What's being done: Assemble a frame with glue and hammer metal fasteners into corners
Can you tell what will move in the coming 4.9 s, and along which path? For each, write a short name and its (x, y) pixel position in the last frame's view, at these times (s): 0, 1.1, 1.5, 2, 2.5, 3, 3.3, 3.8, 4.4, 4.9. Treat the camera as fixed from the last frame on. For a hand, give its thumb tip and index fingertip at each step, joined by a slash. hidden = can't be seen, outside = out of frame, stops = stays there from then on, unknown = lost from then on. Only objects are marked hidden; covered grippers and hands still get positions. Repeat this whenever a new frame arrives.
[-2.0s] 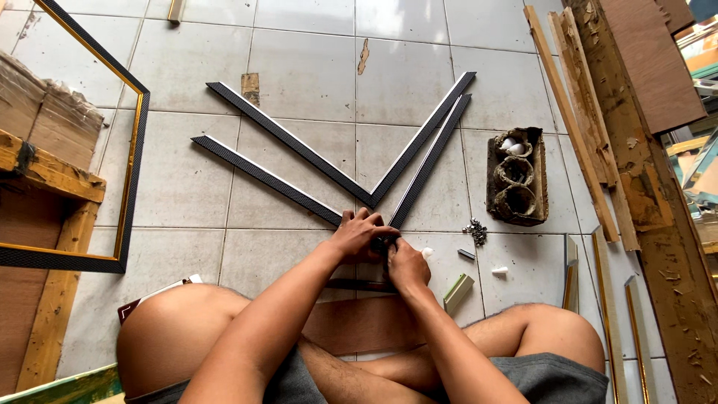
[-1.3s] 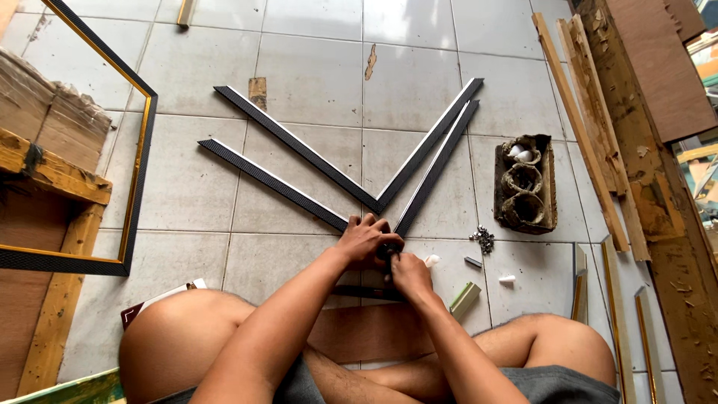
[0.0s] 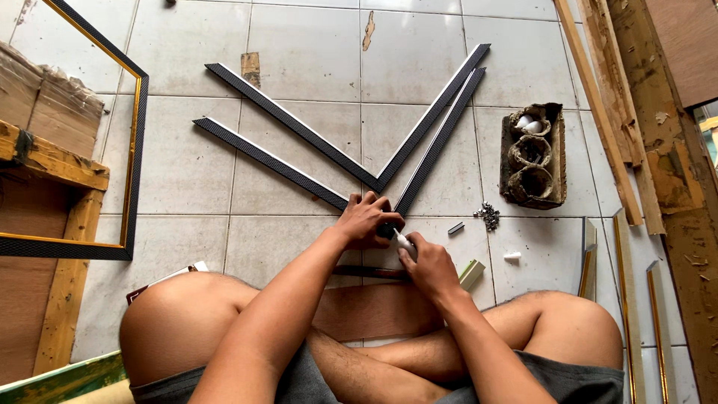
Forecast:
small white glue bottle: (405, 244) (403, 241) (404, 246) (408, 251) (431, 221) stops
right hand: (402, 252)/(405, 242) (396, 242)/(401, 234) (399, 249)/(402, 240) (402, 255)/(407, 246) (427, 226)/(431, 214) (399, 255)/(390, 234) (409, 257)/(391, 234) (406, 262)/(408, 236) (403, 262)/(402, 230) (401, 261)/(400, 228)

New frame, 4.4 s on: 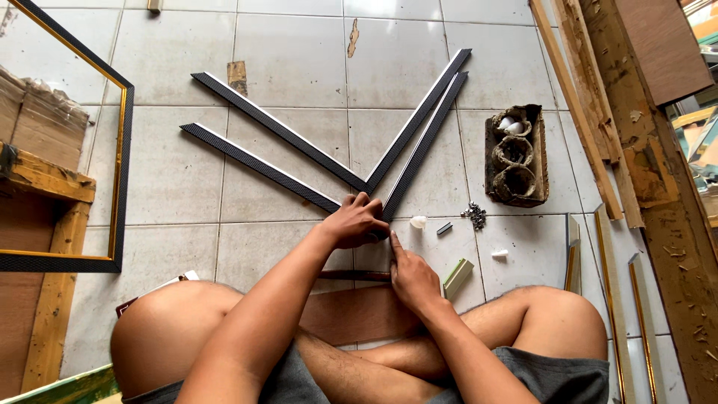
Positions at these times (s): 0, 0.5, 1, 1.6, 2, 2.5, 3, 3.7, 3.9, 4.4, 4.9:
black L-shaped frame half: (379, 228) (380, 223) (381, 222) (385, 229) (378, 227) (365, 226) (349, 209) (341, 194) (344, 191) (348, 194) (352, 191)
small white glue bottle: (417, 223) (417, 223) (417, 223) (417, 223) (417, 223) (417, 223) (417, 223) (417, 223) (417, 223) (433, 205) (456, 171)
left hand: (374, 240)/(380, 236) (381, 237)/(377, 236) (379, 246)/(385, 212) (388, 237)/(373, 209) (351, 208)/(316, 203) (370, 242)/(342, 171) (372, 215)/(345, 174) (360, 209)/(343, 166) (358, 205)/(339, 157) (357, 210)/(348, 166) (360, 205)/(351, 160)
right hand: (396, 263)/(393, 231) (394, 262)/(392, 230) (393, 260)/(394, 228) (413, 215)/(392, 228) (386, 208)/(388, 214) (380, 212)/(377, 212) (512, 146)/(556, 111) (618, 121)/(645, 86) (630, 155)/(646, 124) (420, 197)/(424, 192) (435, 177)/(445, 164)

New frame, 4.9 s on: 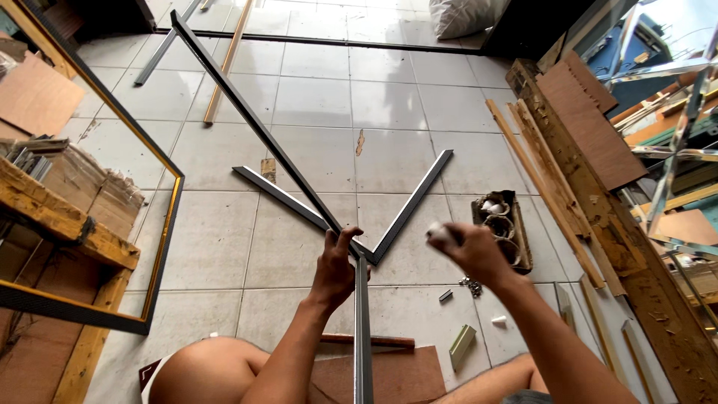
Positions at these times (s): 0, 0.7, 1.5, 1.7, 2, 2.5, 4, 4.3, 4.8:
black L-shaped frame half: (360, 258) (368, 259) (365, 258) (365, 259) (364, 258) (365, 253) (352, 259) (340, 263) (345, 266)
small white glue bottle: (440, 236) (391, 248) (383, 248) (381, 247) (381, 246) (386, 242) (418, 306) (421, 317) (421, 317)
left hand: (366, 270)/(360, 232) (378, 269)/(364, 233) (376, 267)/(361, 230) (376, 266)/(360, 229) (374, 265)/(358, 228) (374, 262)/(356, 228) (361, 266)/(348, 233) (346, 273)/(340, 236) (355, 274)/(344, 242)
right hand: (427, 244)/(434, 235) (385, 258)/(382, 252) (382, 261)/(375, 250) (381, 260)/(371, 248) (381, 259)/(370, 248) (384, 254)/(375, 245) (414, 310)/(412, 299) (440, 310)/(444, 280) (426, 306)/(431, 261)

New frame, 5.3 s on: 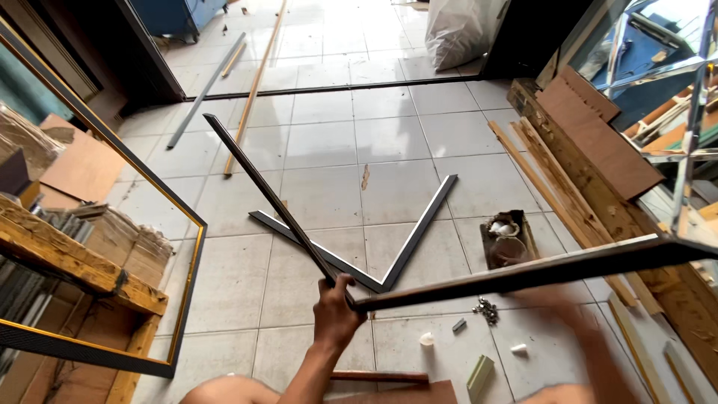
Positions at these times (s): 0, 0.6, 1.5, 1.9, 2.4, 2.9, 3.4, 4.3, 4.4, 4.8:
black L-shaped frame half: (355, 305) (433, 287) (460, 357) (449, 329) (428, 235) (426, 193) stops
black L-shaped frame half: (383, 288) (376, 287) (226, 300) (226, 300) (226, 300) (227, 297) (219, 269) stops
left hand: (365, 311)/(354, 284) (396, 281)/(385, 256) (293, 229)/(294, 202) (228, 226)/(230, 231) (388, 301)/(387, 283) (369, 339)/(386, 337) (366, 342)/(361, 322) (390, 356)/(378, 314) (388, 350)/(380, 313) (387, 348)/(380, 313)
right hand: (496, 290)/(504, 285) (533, 288)/(513, 274) (467, 276)/(456, 291) (445, 274)/(410, 278) (400, 332)/(365, 351) (408, 311)/(406, 316) (388, 321)/(396, 335) (385, 327)/(397, 343) (384, 325)/(396, 347) (378, 317)/(396, 340)

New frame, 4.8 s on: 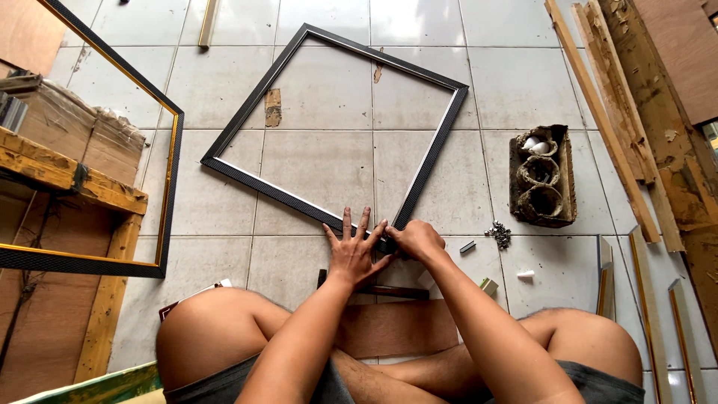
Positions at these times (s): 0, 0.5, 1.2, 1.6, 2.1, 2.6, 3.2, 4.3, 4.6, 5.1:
small white glue bottle: (428, 276) (428, 276) (428, 276) (428, 276) (428, 276) (428, 276) (406, 252) (404, 256) stops
right hand: (384, 228)/(401, 251) (378, 231)/(404, 244) (388, 246)/(397, 256) (390, 249)/(395, 257) (389, 248)/(395, 256) (416, 273)/(433, 277) (403, 259)/(405, 247) (396, 257)/(399, 252) (398, 261)/(401, 258) (398, 259)/(401, 258)

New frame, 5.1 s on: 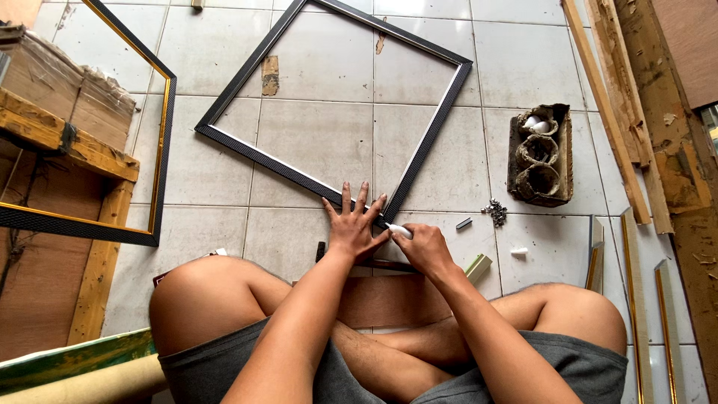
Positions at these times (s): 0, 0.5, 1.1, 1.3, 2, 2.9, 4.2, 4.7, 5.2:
black L-shaped frame half: (467, 64) (466, 64) (467, 64) (468, 65) (466, 63) (467, 63) (474, 65) (474, 70) outside
black L-shaped frame half: (201, 128) (201, 128) (201, 129) (202, 128) (200, 127) (200, 126) (201, 89) (200, 64) (239, 189)
small white glue bottle: (399, 231) (400, 234) (452, 219) (451, 221) (447, 220) (447, 220) (447, 220) (447, 220) (496, 209)
left hand: (391, 234)/(384, 199) (391, 233)/(384, 199) (392, 234)/(384, 199) (392, 234)/(384, 199) (391, 233)/(383, 198) (380, 233)/(384, 197) (365, 216)/(367, 182) (322, 171)/(284, 167) (246, 154)/(231, 138)
right hand: (394, 232)/(396, 232) (396, 236)/(398, 237) (446, 226)/(450, 213) (447, 229)/(457, 211) (398, 238)/(393, 214) (395, 241)/(380, 222) (415, 236)/(414, 222) (437, 217)/(441, 210) (481, 204)/(486, 200)

